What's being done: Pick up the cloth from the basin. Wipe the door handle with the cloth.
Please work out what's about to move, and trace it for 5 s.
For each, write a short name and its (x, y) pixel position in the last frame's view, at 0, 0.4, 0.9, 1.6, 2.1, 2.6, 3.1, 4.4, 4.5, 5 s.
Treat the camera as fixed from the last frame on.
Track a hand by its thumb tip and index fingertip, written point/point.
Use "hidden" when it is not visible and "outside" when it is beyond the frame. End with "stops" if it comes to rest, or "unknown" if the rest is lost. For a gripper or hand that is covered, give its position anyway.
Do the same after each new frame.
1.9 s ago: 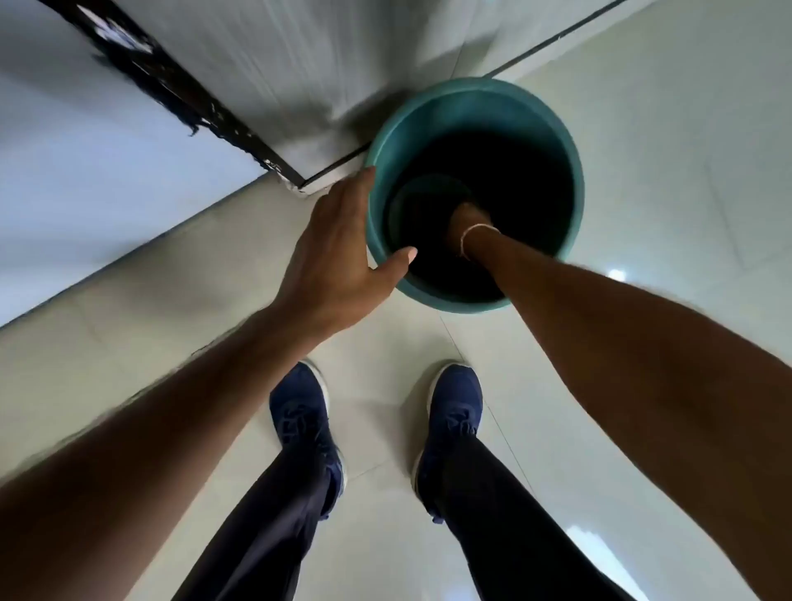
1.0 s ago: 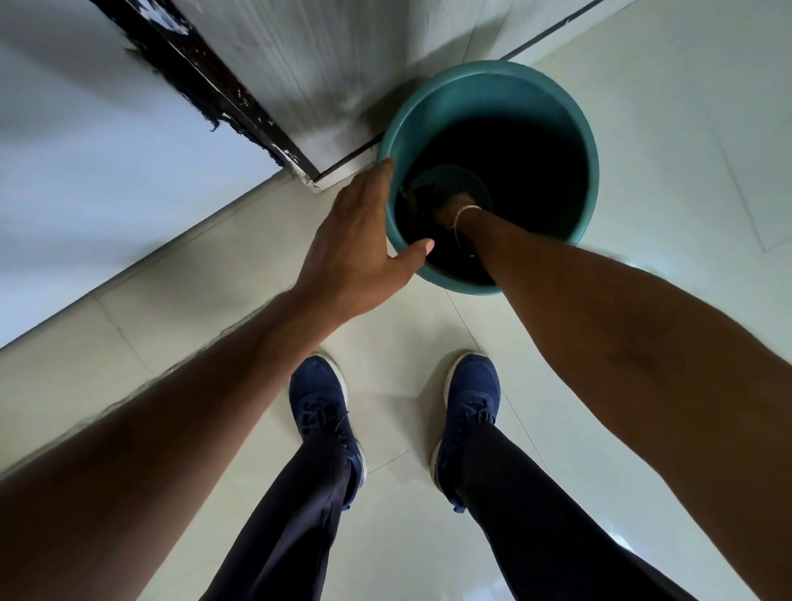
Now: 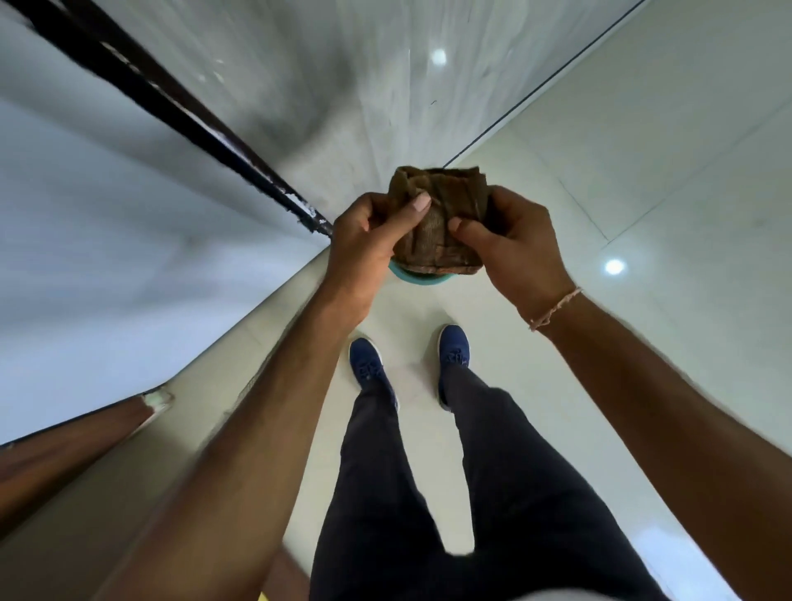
brown cloth: (437, 219) (344, 269) outside outside outside outside outside outside outside outside
left hand: (422, 201)/(412, 210) (313, 278)/(320, 287) outside outside outside outside outside outside outside outside
right hand: (452, 222)/(452, 208) (367, 251)/(391, 229) outside outside outside outside outside outside outside outside

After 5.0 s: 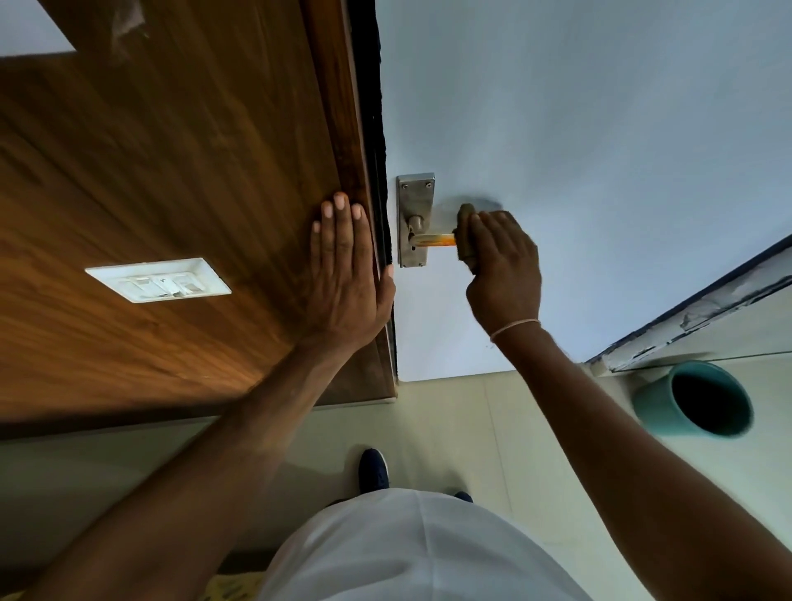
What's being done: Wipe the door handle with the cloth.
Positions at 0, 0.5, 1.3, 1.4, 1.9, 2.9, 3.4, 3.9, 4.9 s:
brown cloth: (468, 235) (411, 242) (454, 241) (442, 237) (442, 232) (453, 234) (477, 246) (474, 249) (448, 250)
right hand: (487, 263)/(482, 217) (414, 241)/(414, 215) (475, 235)/(467, 215) (459, 235)/(457, 215) (452, 234)/(457, 213) (455, 236)/(458, 220) (474, 246)/(487, 223) (478, 254)/(477, 237) (450, 265)/(447, 242)

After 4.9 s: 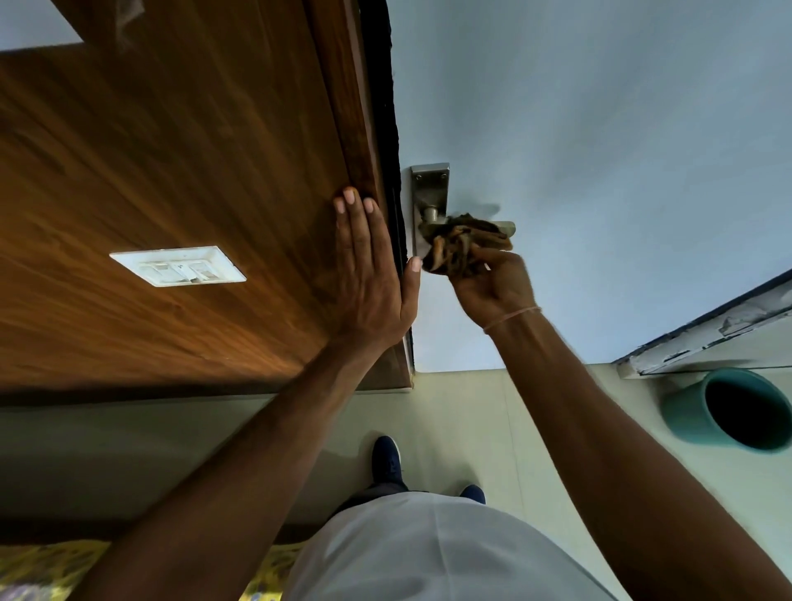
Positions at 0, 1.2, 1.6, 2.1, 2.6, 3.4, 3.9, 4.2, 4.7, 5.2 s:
brown cloth: (463, 244) (435, 237) (450, 237) (450, 242) (492, 237) (452, 235) (419, 241) (449, 238) (464, 236) (462, 238)
left hand: (409, 251)/(361, 205) (372, 222)/(322, 168) (371, 222)/(326, 169) (374, 225)/(330, 172) (372, 224)/(329, 170) (368, 221)/(322, 171) (370, 223)/(326, 172) (369, 221)/(324, 172) stops
right hand: (464, 260)/(462, 235) (437, 244)/(438, 228) (450, 241)/(451, 226) (446, 252)/(451, 231) (489, 252)/(490, 232) (473, 239)/(456, 215) (432, 232)/(418, 220) (473, 226)/(461, 211) (482, 229)/(474, 210) (484, 225)/(471, 211)

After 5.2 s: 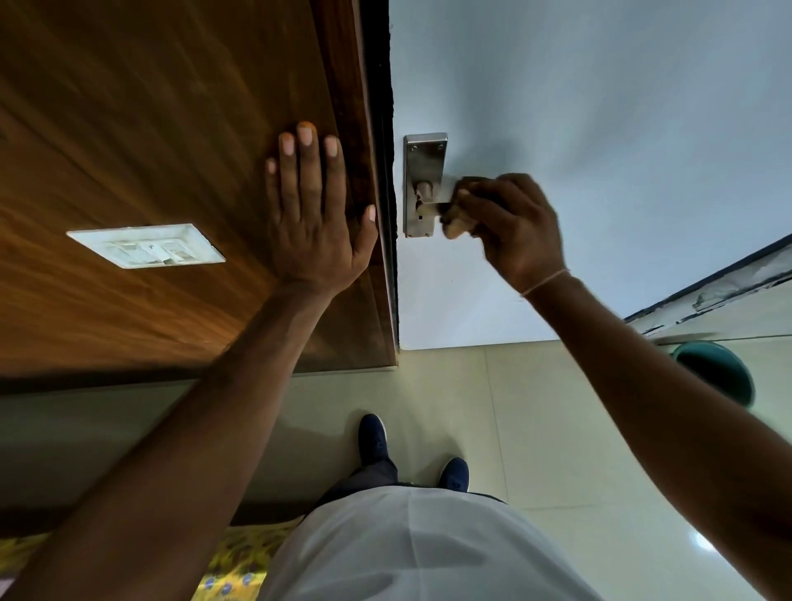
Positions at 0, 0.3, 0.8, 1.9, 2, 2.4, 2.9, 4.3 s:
brown cloth: (459, 216) (430, 221) (427, 219) (421, 210) (425, 210) (449, 209) (510, 210) (492, 214)
right hand: (482, 203)/(469, 187) (453, 212)/(435, 194) (429, 209)/(436, 200) (433, 204)/(444, 183) (440, 204)/(452, 189) (463, 210)/(472, 198) (506, 223)/(518, 211) (468, 217)/(473, 202)

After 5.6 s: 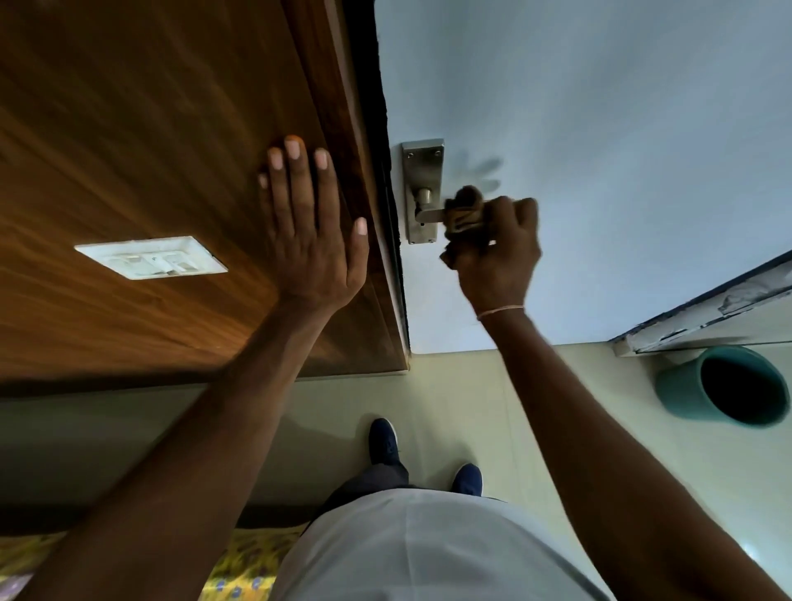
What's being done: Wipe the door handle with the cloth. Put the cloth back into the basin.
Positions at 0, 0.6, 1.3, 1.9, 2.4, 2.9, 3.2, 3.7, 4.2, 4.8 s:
brown cloth: (464, 223) (405, 210) (489, 237) (460, 255) (549, 315) (768, 420) outside outside outside outside
left hand: (350, 213)/(303, 155) (347, 213)/(304, 154) (353, 218)/(308, 155) (412, 263)/(398, 194) (533, 260)/(525, 281) (762, 379)/(736, 386) outside outside outside outside
right hand: (463, 243)/(475, 231) (428, 219)/(424, 193) (473, 245)/(476, 234) (480, 260)/(463, 250) (566, 317)/(545, 304) outside outside outside outside outside

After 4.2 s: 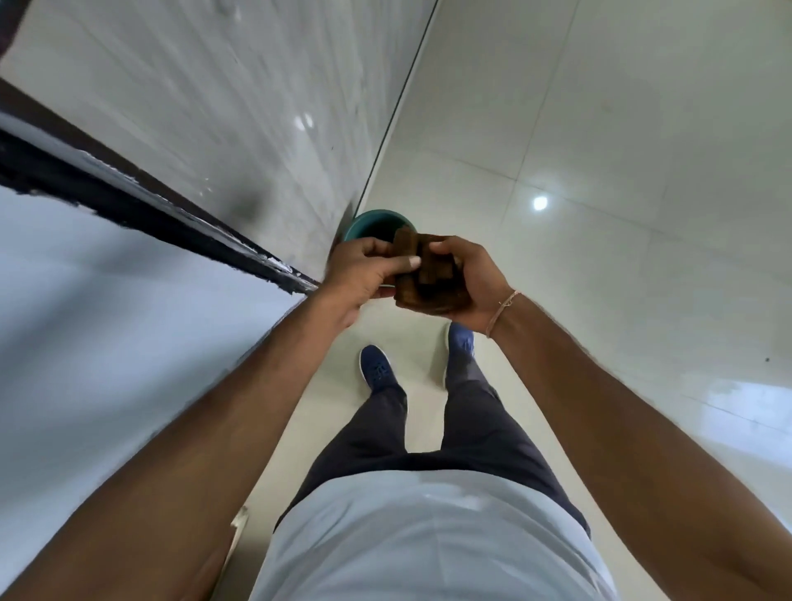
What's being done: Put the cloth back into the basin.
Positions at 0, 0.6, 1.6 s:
brown cloth: (429, 271) (410, 239) hidden
left hand: (416, 263)/(403, 256) (391, 238)/(387, 240) (367, 267)/(353, 255)
right hand: (431, 249)/(410, 250) (426, 232)/(425, 228) (376, 249)/(377, 251)

